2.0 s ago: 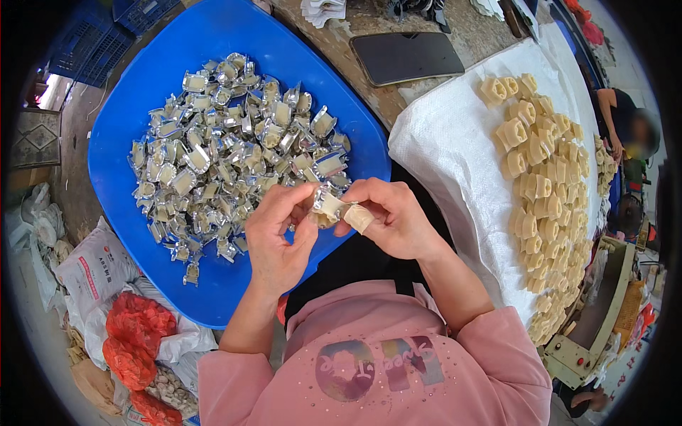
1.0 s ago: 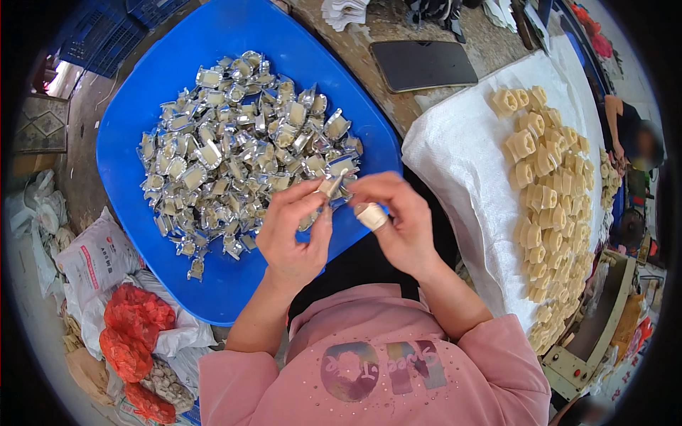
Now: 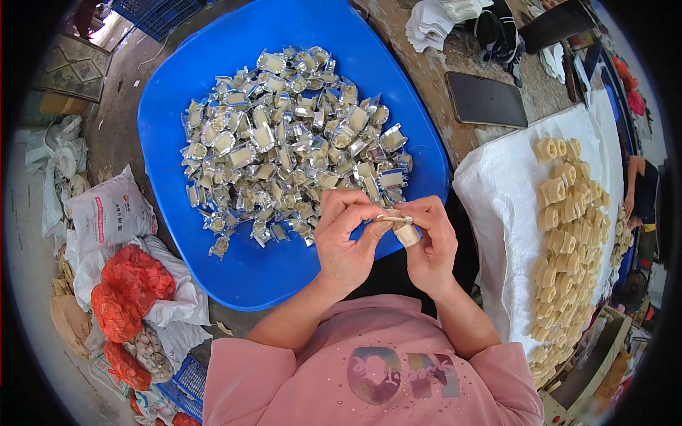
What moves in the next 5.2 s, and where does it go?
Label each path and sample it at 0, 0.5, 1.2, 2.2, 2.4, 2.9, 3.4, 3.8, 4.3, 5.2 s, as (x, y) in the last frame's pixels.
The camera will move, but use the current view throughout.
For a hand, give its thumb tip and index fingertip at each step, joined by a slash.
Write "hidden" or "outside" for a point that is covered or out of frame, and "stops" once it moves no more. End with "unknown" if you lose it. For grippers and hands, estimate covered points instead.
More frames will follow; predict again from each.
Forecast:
silver and cream plastic part: (392, 216) (395, 213) (395, 140) hidden hidden hidden hidden hidden hidden hidden
handful of silver and cream plastic parts: hidden hidden hidden (219, 178) (216, 194) (241, 210) (248, 214) (260, 211) (266, 192) hidden
left hand: (390, 220)/(379, 210) (386, 219)/(380, 213) (290, 189)/(281, 164) (228, 183)/(202, 177) (214, 194)/(194, 193) (227, 199)/(218, 203) (232, 205)/(242, 205) (236, 200)/(259, 194) (246, 191)/(261, 181) (359, 196)/(334, 149)
right hand: (396, 227)/(402, 213) (397, 223)/(401, 211) (421, 162)/(427, 143) outside outside outside outside outside outside (381, 204)/(381, 170)

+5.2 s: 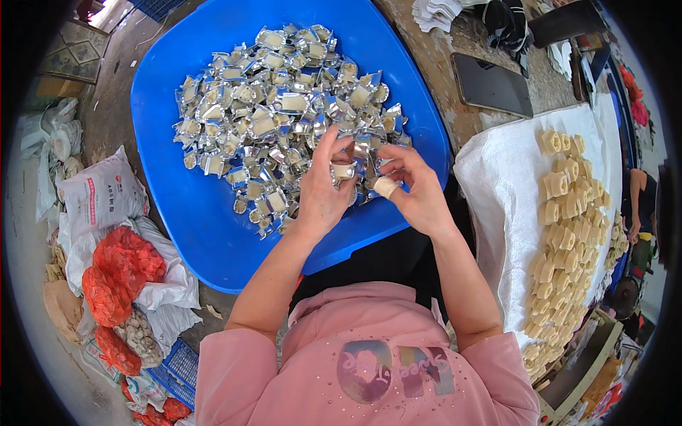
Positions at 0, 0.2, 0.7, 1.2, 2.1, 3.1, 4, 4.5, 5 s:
silver and cream plastic part: (342, 171) (351, 176) (366, 194) (394, 171) hidden hidden hidden hidden hidden
silver and cream plastic part: hidden hidden hidden hidden (344, 190) (373, 227) (368, 225) (393, 183) hidden
left hand: (356, 176)/(332, 125) (359, 185)/(340, 129) (368, 202)/(376, 150) (336, 174)/(329, 146) (337, 193)/(342, 160) (364, 230)/(359, 223) (353, 226)/(350, 218) (334, 188)/(339, 166) (315, 170)/(323, 156)
right hand: (379, 185)/(380, 150) (367, 194)/(365, 164) (378, 198)/(374, 187) (408, 177)/(408, 157) (364, 203)/(353, 179) (374, 234)/(373, 218) (371, 230)/(368, 215) (398, 192)/(396, 172) (402, 172)/(401, 147)

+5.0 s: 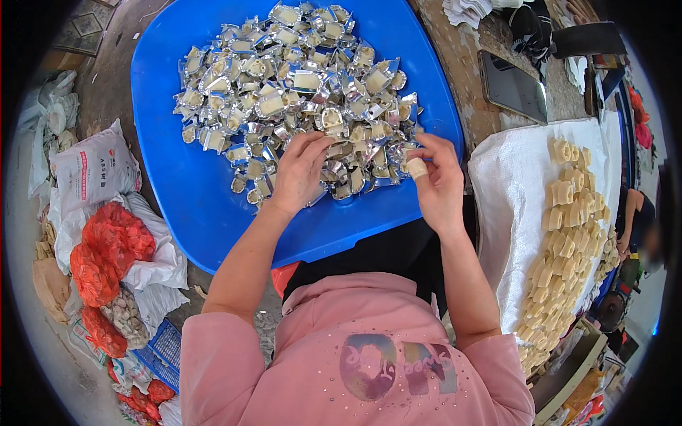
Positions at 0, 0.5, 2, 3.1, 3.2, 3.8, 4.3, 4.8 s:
silver and cream plastic part: hidden (365, 188) (385, 191) hidden hidden hidden hidden hidden
silver and cream plastic part: hidden hidden hidden (303, 139) (303, 142) (359, 205) (366, 212) (396, 203)
left hand: (322, 152)/(332, 139) (357, 197)/(355, 174) (375, 191)/(373, 186) (304, 151)/(299, 128) (302, 154)/(297, 128) (347, 218)/(341, 162) (354, 219)/(352, 211) (383, 216)/(380, 205)
right hand: (413, 163)/(416, 137) (375, 199)/(372, 182) (382, 200)/(385, 163) (390, 152)/(388, 124) (388, 159)/(385, 131) (368, 207)/(366, 191) (369, 217)/(378, 208) (393, 213)/(405, 198)

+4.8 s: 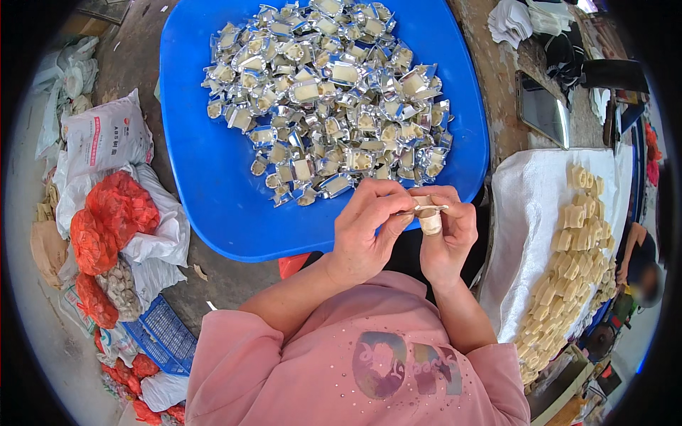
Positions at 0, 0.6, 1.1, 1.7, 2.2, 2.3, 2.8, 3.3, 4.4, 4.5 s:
silver and cream plastic part: (424, 204) (411, 209) (417, 210) (406, 213) (436, 143) hidden hidden hidden hidden hidden
silver and cream plastic part: hidden hidden hidden hidden (327, 162) (315, 151) (379, 209) (397, 212) stops
left hand: (411, 215)/(410, 204) (400, 210)/(398, 201) (405, 205)/(405, 198) (394, 216)/(395, 205) (319, 175)/(320, 151) (313, 161)/(313, 142) (365, 195)/(392, 176) (385, 208)/(404, 182) (395, 200)/(410, 176) (395, 202)/(411, 178)
right hand: (419, 214)/(434, 201) (407, 217)/(420, 200) (414, 219)/(422, 209) (409, 219)/(413, 210) (452, 151)/(451, 127) (454, 153)/(455, 123) (385, 237)/(389, 211) (402, 235)/(405, 227) (406, 226)/(406, 222) (406, 228)/(407, 225)

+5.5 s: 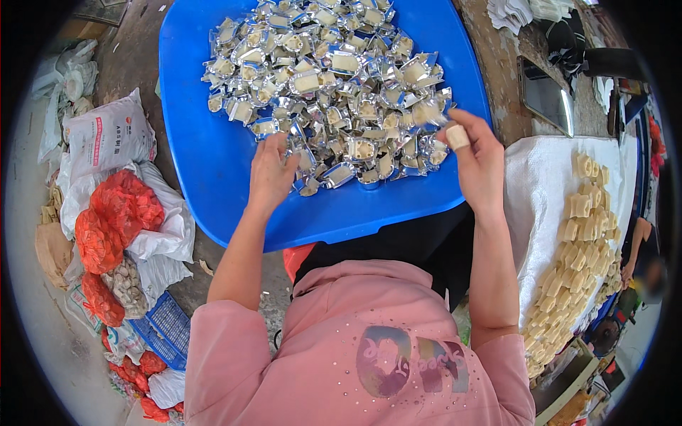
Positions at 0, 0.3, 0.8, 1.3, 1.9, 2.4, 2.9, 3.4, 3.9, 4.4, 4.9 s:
silver and cream plastic part: (290, 152) (311, 153) (380, 198) (381, 201) (438, 135) hidden hidden hidden hidden hidden hidden
silver and cream plastic part: hidden hidden hidden hidden hidden (279, 142) (341, 185) (366, 190) (395, 196) (392, 173) (454, 95)
left hand: (295, 155)/(286, 137) (308, 164)/(308, 157) (361, 202)/(353, 190) (374, 209)/(371, 203) (328, 167)/(327, 147) (281, 147)/(277, 138) (334, 190)/(338, 170) (353, 199)/(348, 191) (375, 197)/(375, 190) (360, 185)/(358, 158) (262, 150)/(252, 132)
right hand: (448, 134)/(446, 122) (426, 163)/(425, 141) (390, 200)/(381, 180) (392, 207)/(388, 189) (432, 150)/(434, 121) (422, 154)/(421, 129) (364, 198)/(357, 170) (375, 200)/(371, 182) (389, 203)/(394, 186) (400, 177)/(397, 155) (458, 103)/(460, 77)

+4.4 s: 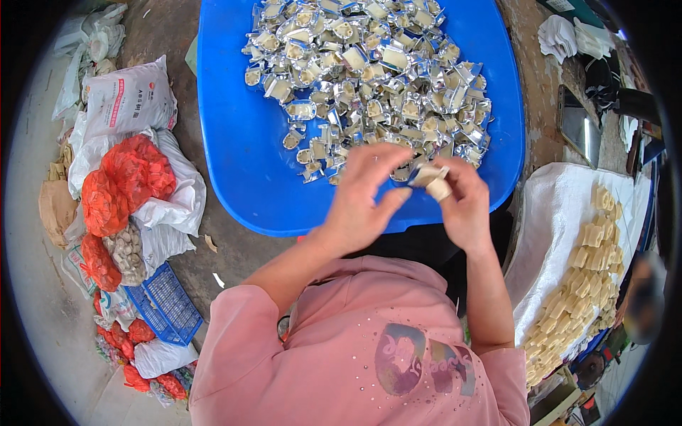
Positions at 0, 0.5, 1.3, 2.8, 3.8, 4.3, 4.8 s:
silver and cream plastic part: (427, 175) (497, 110) hidden hidden hidden hidden hidden
silver and cream plastic part: hidden hidden (328, 147) (406, 184) (436, 205) (420, 212) (422, 210)
left hand: (398, 182)/(401, 155) (292, 132)/(283, 112) (320, 152)/(334, 132) (388, 185)/(394, 170) (423, 212)/(422, 203) (416, 209)/(416, 194) (416, 210)/(415, 203)
right hand: (434, 181)/(435, 158) (500, 118)/(504, 94) (478, 151)/(486, 123) (411, 198)/(416, 176) (428, 216)/(430, 191) (419, 225)/(423, 192) (425, 225)/(426, 199)

